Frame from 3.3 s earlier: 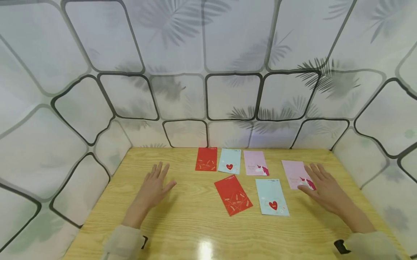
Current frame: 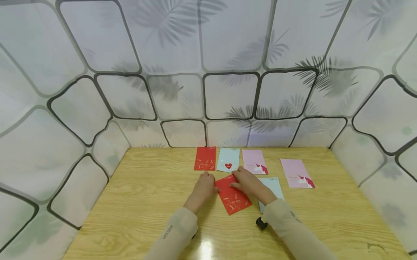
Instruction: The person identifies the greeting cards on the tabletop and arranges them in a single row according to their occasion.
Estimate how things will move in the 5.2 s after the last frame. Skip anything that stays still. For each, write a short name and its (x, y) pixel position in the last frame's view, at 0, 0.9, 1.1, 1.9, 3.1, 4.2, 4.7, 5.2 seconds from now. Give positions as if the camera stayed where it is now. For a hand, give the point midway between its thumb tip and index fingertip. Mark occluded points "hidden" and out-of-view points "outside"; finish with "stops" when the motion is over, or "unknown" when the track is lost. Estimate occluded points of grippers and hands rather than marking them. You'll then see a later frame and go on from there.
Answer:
red greeting card with gold pattern: (233, 194) (232, 194) (232, 194) (219, 189) (172, 184) (150, 191) (149, 200) (149, 206)
left hand: (217, 187) (217, 187) (218, 187) (210, 173) (166, 160) (146, 168) (143, 179) (143, 187)
right hand: (231, 181) (231, 180) (232, 178) (228, 171) (190, 166) (167, 173) (163, 182) (164, 187)

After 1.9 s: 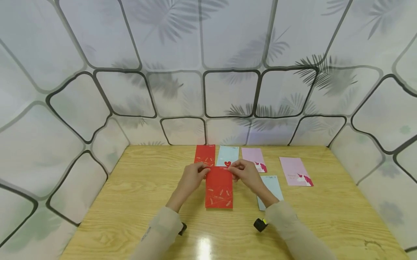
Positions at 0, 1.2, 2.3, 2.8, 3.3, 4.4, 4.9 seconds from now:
red greeting card with gold pattern: (219, 187) (173, 181) (150, 188) (149, 198) (149, 203) (147, 207) (148, 207)
left hand: (210, 170) (166, 158) (145, 166) (143, 177) (142, 184) (142, 189) (141, 190)
right hand: (228, 169) (190, 163) (166, 171) (163, 180) (163, 185) (162, 189) (162, 188)

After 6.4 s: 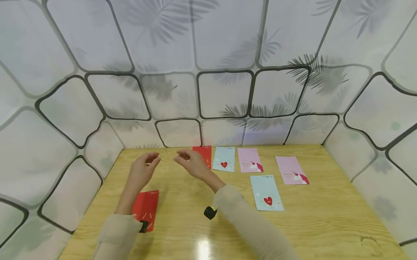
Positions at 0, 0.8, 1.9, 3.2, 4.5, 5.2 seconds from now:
left hand: (159, 156) (175, 142) (186, 151) (192, 162) (192, 161) (188, 143)
right hand: (175, 155) (204, 135) (215, 145) (210, 159) (204, 147) (206, 140)

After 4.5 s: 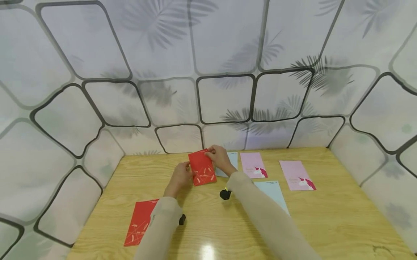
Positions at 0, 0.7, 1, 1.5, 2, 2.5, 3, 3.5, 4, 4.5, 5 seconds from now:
red greeting card with gold pattern: (202, 167) (201, 163) (202, 163) (198, 166) (189, 172) (182, 183) (179, 194) (178, 205) (177, 214) (176, 218) (174, 217)
left hand: (193, 167) (189, 148) (190, 147) (185, 146) (175, 151) (169, 162) (167, 172) (167, 184) (166, 194) (166, 199) (165, 199)
right hand: (205, 152) (208, 146) (210, 145) (207, 146) (199, 151) (192, 162) (188, 172) (186, 182) (185, 191) (185, 197) (184, 197)

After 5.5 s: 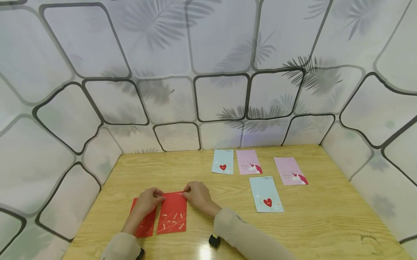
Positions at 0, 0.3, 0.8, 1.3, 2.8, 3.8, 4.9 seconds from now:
red greeting card with gold pattern: (173, 212) (173, 212) (173, 212) (173, 213) (174, 204) stops
left hand: (164, 196) (163, 196) (163, 197) (163, 196) (182, 176) (200, 165) (208, 161)
right hand: (183, 194) (183, 193) (183, 193) (182, 192) (208, 173) (232, 160) (236, 155)

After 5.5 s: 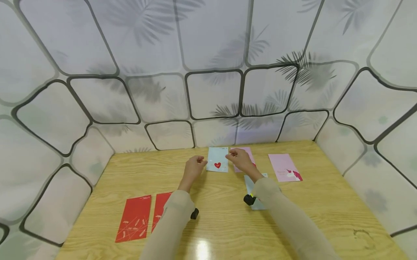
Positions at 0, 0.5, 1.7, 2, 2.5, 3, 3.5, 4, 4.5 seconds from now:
light blue card with red heart: (218, 160) (218, 160) (217, 159) (217, 160) (216, 157) (216, 156) (213, 156) (212, 161) (213, 167)
left hand: (205, 160) (206, 160) (208, 165) (208, 165) (208, 166) (207, 160) (200, 147) (198, 146) (202, 150)
right hand: (228, 154) (227, 156) (224, 157) (224, 155) (222, 154) (224, 155) (221, 155) (220, 161) (224, 153)

